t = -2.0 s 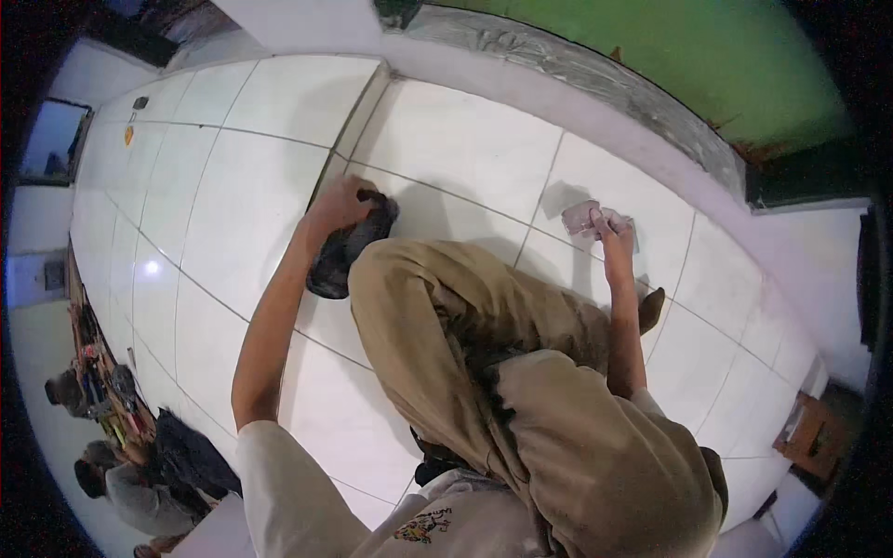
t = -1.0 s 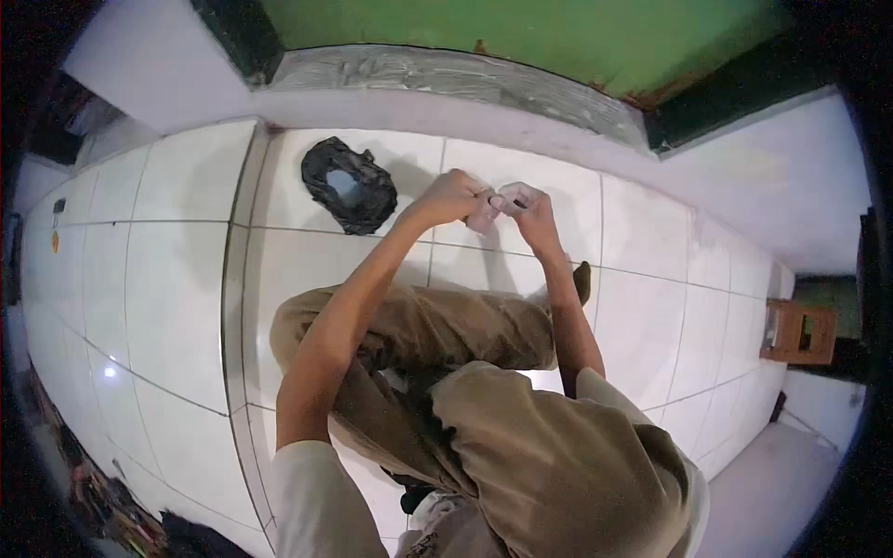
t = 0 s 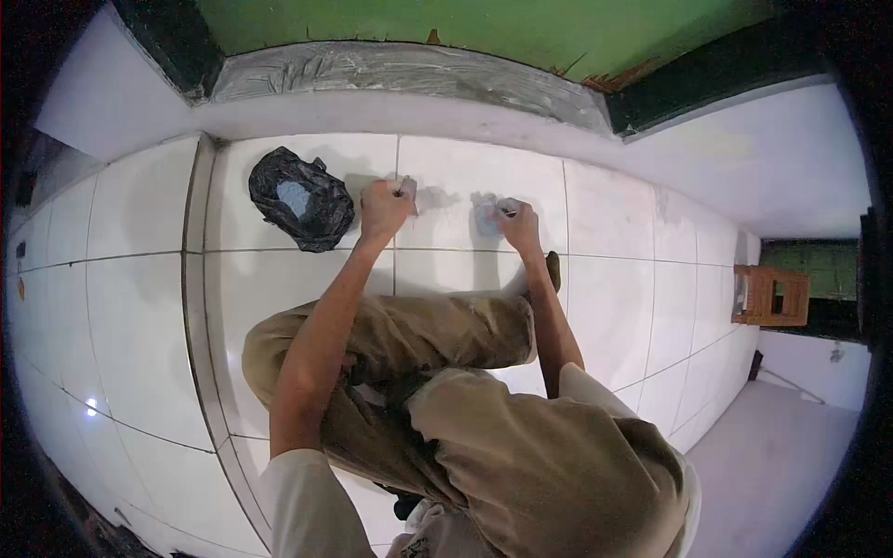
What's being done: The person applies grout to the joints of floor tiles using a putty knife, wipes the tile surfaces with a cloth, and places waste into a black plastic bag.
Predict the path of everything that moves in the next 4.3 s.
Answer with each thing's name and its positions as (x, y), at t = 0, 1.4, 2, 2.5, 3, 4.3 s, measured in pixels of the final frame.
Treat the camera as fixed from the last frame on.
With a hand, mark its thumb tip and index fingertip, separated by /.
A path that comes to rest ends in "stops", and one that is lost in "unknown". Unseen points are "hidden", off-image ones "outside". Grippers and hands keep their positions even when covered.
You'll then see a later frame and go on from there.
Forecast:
pinkish-gray flat scraper piece: (406, 193) (411, 195) (417, 194) (379, 167) (276, 200) (279, 186)
bluish-gray wiping cloth: (490, 216) (450, 201) (444, 198) (411, 164) (305, 180) (296, 179)
left hand: (411, 187)/(405, 200) (410, 196)/(400, 199) (420, 197)/(418, 201) (378, 168)/(376, 167) (275, 197)/(283, 195) (282, 186)/(283, 191)
right hand: (491, 211)/(499, 209) (451, 195)/(457, 197) (450, 193)/(454, 195) (415, 162)/(416, 159) (311, 176)/(322, 173) (304, 181)/(308, 180)

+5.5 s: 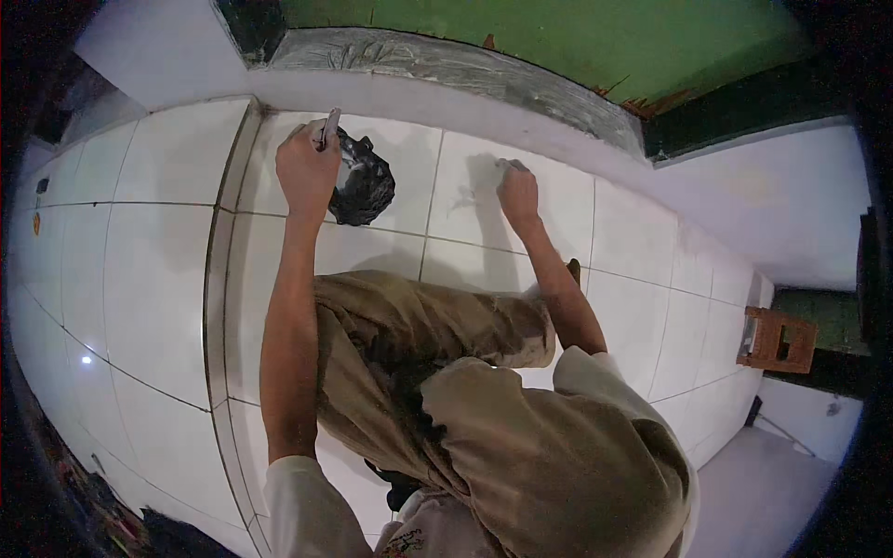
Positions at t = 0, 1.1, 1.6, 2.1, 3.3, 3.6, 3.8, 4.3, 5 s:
pinkish-gray flat scraper piece: (329, 128) (332, 131) (332, 131) (331, 131) (331, 132) (331, 133) (338, 129) (336, 131) (434, 179)
bluish-gray wiping cloth: (504, 167) (460, 222) (441, 222) (428, 221) (469, 202) (486, 223) (484, 210) (461, 213) (496, 193)
left hand: (333, 132)/(323, 133) (336, 133)/(328, 131) (334, 136)/(327, 132) (333, 136)/(325, 132) (340, 134)/(336, 128) (334, 138)/(329, 132) (339, 140)/(333, 133) (334, 139)/(330, 135) (440, 172)/(430, 183)
right hand: (502, 181)/(497, 167) (466, 234)/(457, 218) (440, 236)/(435, 216) (428, 234)/(420, 210) (484, 220)/(469, 204) (500, 236)/(486, 222) (497, 226)/(482, 209) (471, 231)/(457, 212) (504, 191)/(506, 186)

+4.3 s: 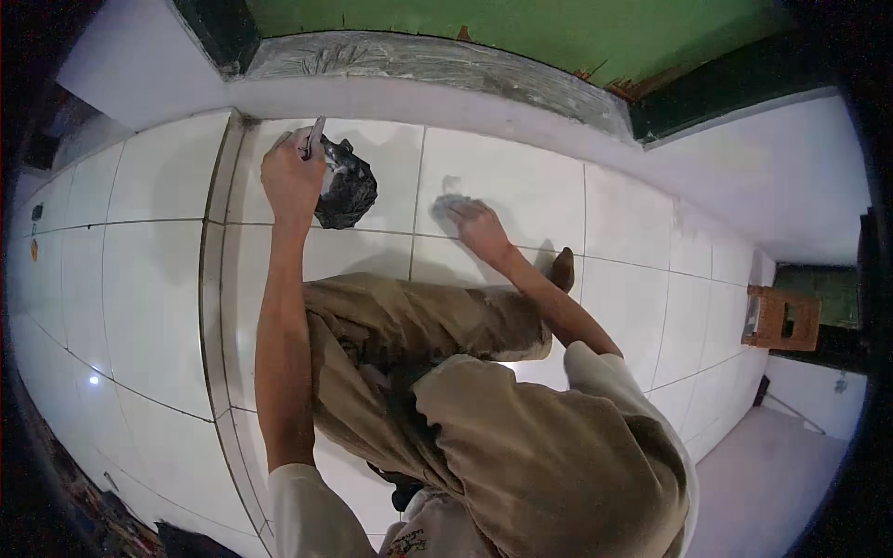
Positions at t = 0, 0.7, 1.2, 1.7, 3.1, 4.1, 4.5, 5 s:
pinkish-gray flat scraper piece: (315, 135) (420, 175) (438, 179) (426, 174) (330, 160) (311, 163) (326, 135) (352, 144)
bluish-gray wiping cloth: (449, 208) (484, 185) (480, 186) (468, 185) (355, 157) (334, 162) (375, 136) (455, 171)
left hand: (314, 144)/(310, 140) (425, 168)/(416, 180) (438, 179)/(435, 183) (438, 169)/(432, 176) (336, 155)/(331, 160) (310, 161)/(311, 162) (333, 137)/(324, 144) (356, 147)/(356, 138)
right hand: (460, 225)/(445, 207) (492, 183)/(494, 177) (480, 183)/(488, 179) (476, 180)/(483, 178) (364, 151)/(364, 144) (340, 167)/(343, 166) (381, 137)/(383, 132) (460, 184)/(449, 166)

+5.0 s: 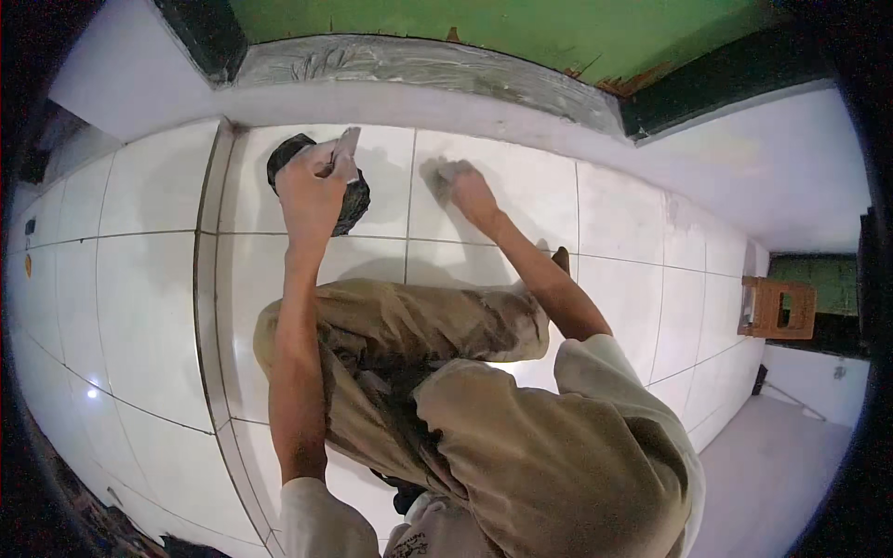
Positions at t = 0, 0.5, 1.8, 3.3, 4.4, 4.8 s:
pinkish-gray flat scraper piece: (342, 151) (336, 148) (339, 148) (346, 146) (362, 147) (374, 152)
bluish-gray wiping cloth: (446, 173) (454, 177) (431, 193) (434, 211) (587, 202) (658, 321)
left hand: (346, 153)/(346, 144) (343, 149)/(342, 135) (345, 152)/(342, 140) (352, 152)/(350, 139) (354, 155)/(348, 145) (374, 157)/(371, 144)
right hand: (452, 186)/(440, 169) (465, 180)/(456, 169) (431, 199)/(418, 190) (446, 230)/(442, 222) (580, 206)/(578, 193) (660, 312)/(659, 314)

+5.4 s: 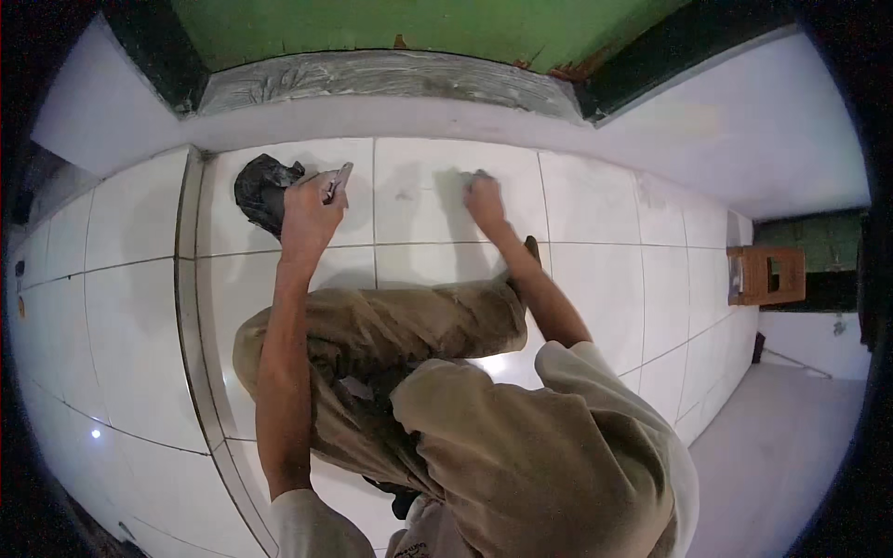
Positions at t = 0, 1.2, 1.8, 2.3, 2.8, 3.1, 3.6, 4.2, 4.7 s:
pinkish-gray flat scraper piece: (338, 181) (382, 189) (405, 184) (397, 176) (400, 190) (394, 187) (397, 190) (395, 191) (316, 169)
bluish-gray wiping cloth: (474, 181) (441, 205) (431, 196) (428, 196) (430, 207) (423, 206) (422, 205) (412, 198) (339, 172)
left hand: (342, 187)/(339, 182) (386, 183)/(376, 192) (406, 183)/(388, 188) (402, 176)/(394, 186) (400, 188)/(391, 189) (398, 184)/(390, 190) (396, 189)/(382, 189) (399, 184)/(388, 192) (318, 156)/(314, 174)
right hand: (471, 192)/(471, 187) (438, 201)/(445, 203) (427, 194)/(434, 194) (427, 194)/(434, 194) (430, 204)/(435, 201) (425, 200)/(433, 205) (420, 201)/(429, 202) (417, 191)/(419, 191) (338, 164)/(345, 172)

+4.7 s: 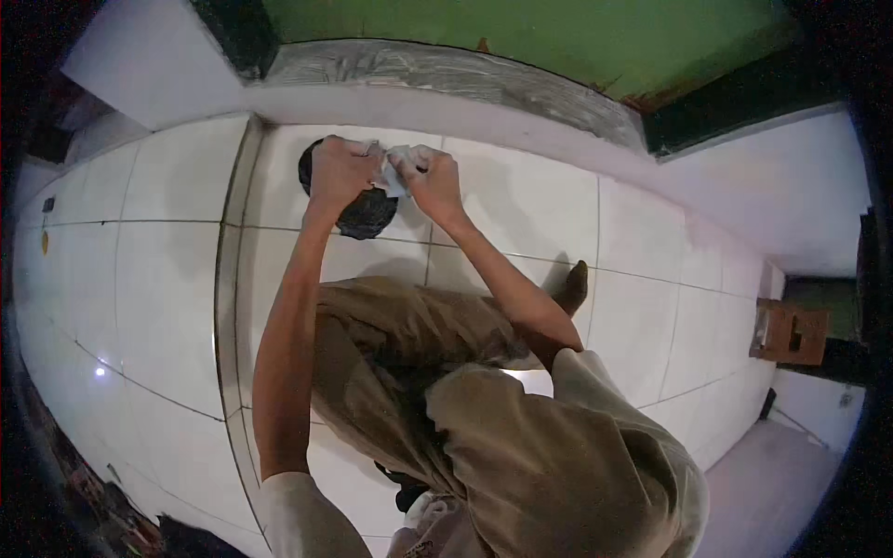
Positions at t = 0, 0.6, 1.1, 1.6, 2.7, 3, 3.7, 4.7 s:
pinkish-gray flat scraper piece: (377, 162) (335, 173) (327, 171) (331, 147) (332, 150) (327, 153) (339, 147) (340, 115)
bluish-gray wiping cloth: (399, 167) (368, 162) (349, 164) (485, 162) (424, 154) (446, 190) (592, 182) (674, 225)
left hand: (381, 149)/(374, 167) (328, 166)/(330, 175) (320, 162)/(326, 172) (341, 147)/(331, 159) (340, 147)/(331, 155) (333, 149)/(325, 157) (343, 144)/(332, 146) (348, 115)/(338, 107)
right hand: (400, 160)/(405, 168) (368, 170)/(359, 164) (359, 170)/(343, 161) (487, 174)/(480, 158) (432, 161)/(422, 154) (461, 196)/(446, 192) (588, 190)/(581, 178) (672, 223)/(674, 226)

